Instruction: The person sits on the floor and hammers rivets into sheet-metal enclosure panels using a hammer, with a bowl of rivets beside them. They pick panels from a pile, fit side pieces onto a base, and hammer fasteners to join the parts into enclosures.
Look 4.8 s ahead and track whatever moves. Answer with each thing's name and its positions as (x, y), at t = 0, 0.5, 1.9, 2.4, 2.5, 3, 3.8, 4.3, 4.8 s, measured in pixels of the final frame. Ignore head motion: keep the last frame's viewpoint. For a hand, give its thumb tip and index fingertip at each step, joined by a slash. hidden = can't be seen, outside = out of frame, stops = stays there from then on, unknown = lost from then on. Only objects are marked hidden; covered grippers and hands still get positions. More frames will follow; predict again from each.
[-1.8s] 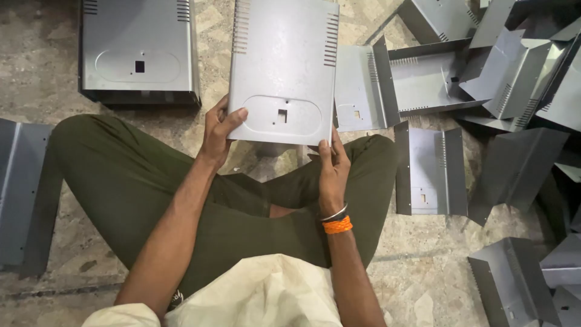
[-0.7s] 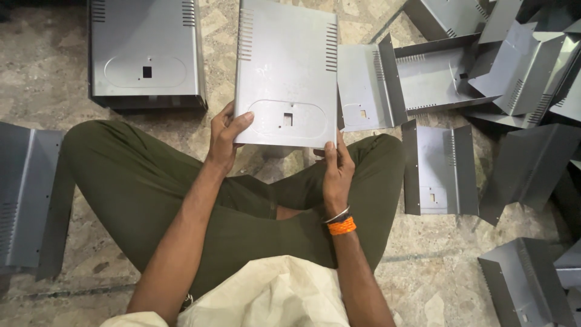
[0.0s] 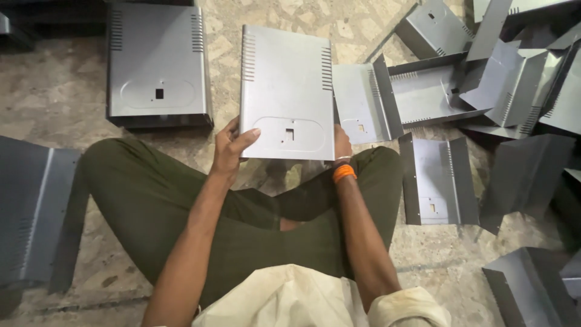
gray vented metal enclosure panel: (287, 94) (290, 91) (288, 91) (291, 93) (289, 90) (288, 88) (288, 87) (274, 83) (266, 63)
wooden-handled hammer: hidden (396, 78) (465, 126) (362, 157) (352, 160) (433, 129) (331, 156) (355, 147) (332, 115)
left hand: (254, 133)/(252, 115) (256, 129)/(258, 115) (257, 131)/(256, 116) (259, 129)/(258, 115) (259, 128)/(258, 116) (258, 127)/(256, 112) (257, 127)/(256, 114) (235, 127)/(239, 127) (224, 120)/(230, 121)
right hand: (324, 133)/(331, 126) (370, 107)/(377, 102) (389, 157)/(378, 155) (338, 172)/(342, 174) (328, 179)/(332, 180) (377, 149)/(365, 165) (318, 168)/(326, 181) (340, 139)/(343, 147) (336, 128)/(344, 119)

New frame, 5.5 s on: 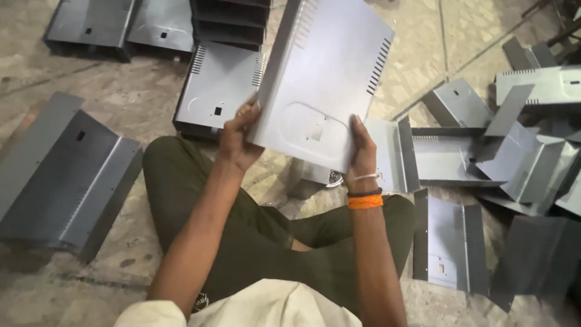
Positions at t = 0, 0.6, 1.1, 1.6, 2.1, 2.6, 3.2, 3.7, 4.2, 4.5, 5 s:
gray vented metal enclosure panel: (322, 77) (211, 105) (218, 102) (214, 99) (224, 97) stops
left hand: (249, 106)/(266, 92) (246, 113)/(234, 92) (179, 130)/(173, 116) (165, 111)/(161, 97) (272, 154)/(273, 148) (290, 173)/(290, 168) (291, 177)/(291, 172) (291, 177)/(292, 171) stops
right hand: (361, 124)/(351, 114) (301, 155)/(303, 145) (236, 156)/(260, 134) (225, 151)/(244, 134) (349, 170)/(350, 165) (327, 175)/(328, 167) (324, 175)/(324, 169) (322, 174)/(323, 168) (350, 176)/(353, 170) (320, 190)/(318, 184) (313, 188)/(309, 180)

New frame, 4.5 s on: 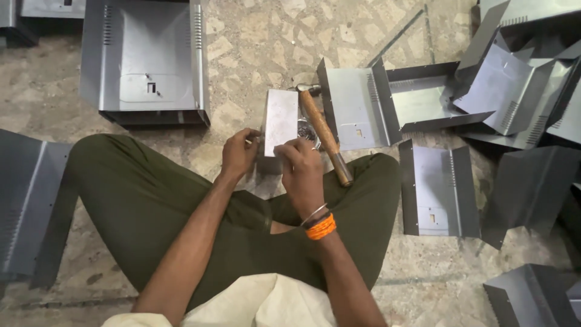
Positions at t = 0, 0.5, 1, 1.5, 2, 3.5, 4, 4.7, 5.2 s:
gray vented metal enclosure panel: (358, 106) (358, 106) (358, 106) (358, 106) (358, 106) (284, 79) (281, 91) stops
small metal rivet: hidden hidden hidden (287, 132) (280, 121) hidden hidden hidden hidden
left hand: (256, 139)/(258, 133) (256, 142)/(256, 131) (257, 143)/(255, 123) (254, 144)/(253, 127) (255, 143)/(254, 131) (241, 118)/(239, 91) (239, 133)/(238, 105) (239, 133)/(237, 105) (240, 134)/(241, 110)
right hand: (284, 154)/(279, 148) (276, 153)/(268, 145) (279, 151)/(281, 136) (292, 131)/(290, 126) (301, 122)/(305, 107) (315, 143)/(323, 122) (309, 150)/(323, 128) stops

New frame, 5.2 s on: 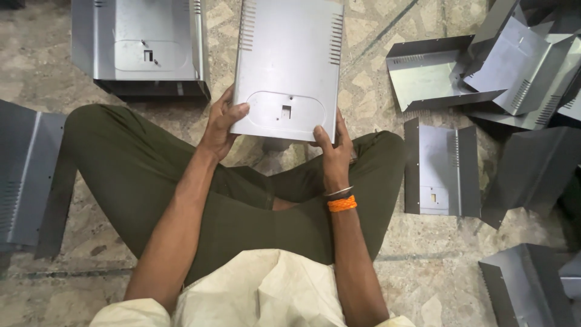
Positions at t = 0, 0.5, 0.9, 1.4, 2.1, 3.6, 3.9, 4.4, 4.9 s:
wooden-handled hammer: hidden hidden hidden hidden hidden (433, 108) (317, 160) (311, 170) (311, 168)
right hand: (317, 127)/(333, 105) (319, 123)/(335, 102) (321, 125)/(337, 104) (322, 124)/(336, 105) (335, 113)/(343, 104) (380, 130)/(376, 137) (302, 167)/(312, 166) (292, 178)/(301, 177) (295, 176)/(304, 174)

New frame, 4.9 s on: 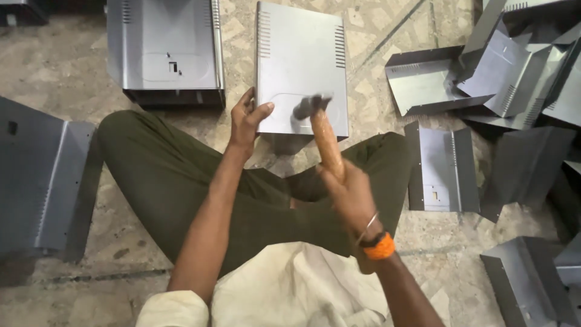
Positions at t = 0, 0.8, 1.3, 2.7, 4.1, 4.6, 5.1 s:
gray vented metal enclosure panel: (302, 71) (304, 74) (302, 71) (173, 13) (172, 32) stops
wooden-handled hammer: (333, 163) (423, 91) (374, 122) (356, 105) stops
left hand: (269, 106)/(262, 87) (272, 108)/(267, 90) (270, 106)/(264, 89) (136, 41)/(94, 15) (272, 102)/(269, 97) (275, 108)/(272, 100) (276, 111)/(272, 101)
right hand: (319, 170)/(327, 169) (394, 113)/(390, 116) (358, 116)/(360, 125) (215, 34)/(222, 32) (318, 120)/(321, 112) (313, 114)/(313, 108) (318, 111)/(315, 107)

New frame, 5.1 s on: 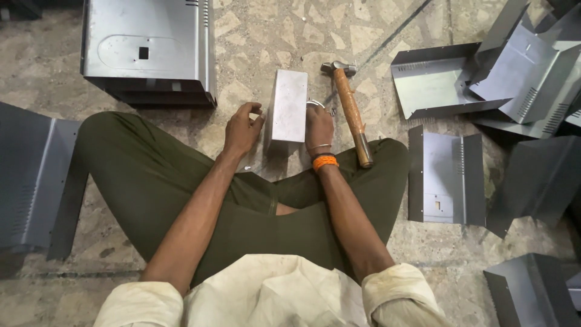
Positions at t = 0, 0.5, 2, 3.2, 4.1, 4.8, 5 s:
left hand: (263, 118)/(259, 106) (263, 118)/(259, 106) (263, 122)/(260, 108) (262, 120)/(260, 108) (262, 114)/(260, 103) (274, 64)/(273, 55) (345, 96)/(349, 85)
right hand: (309, 117)/(306, 113) (309, 121)/(311, 122) (316, 126)/(322, 124) (292, 111)/(297, 96) (351, 151)/(353, 148) (363, 154)/(365, 150) (374, 161)/(377, 159)

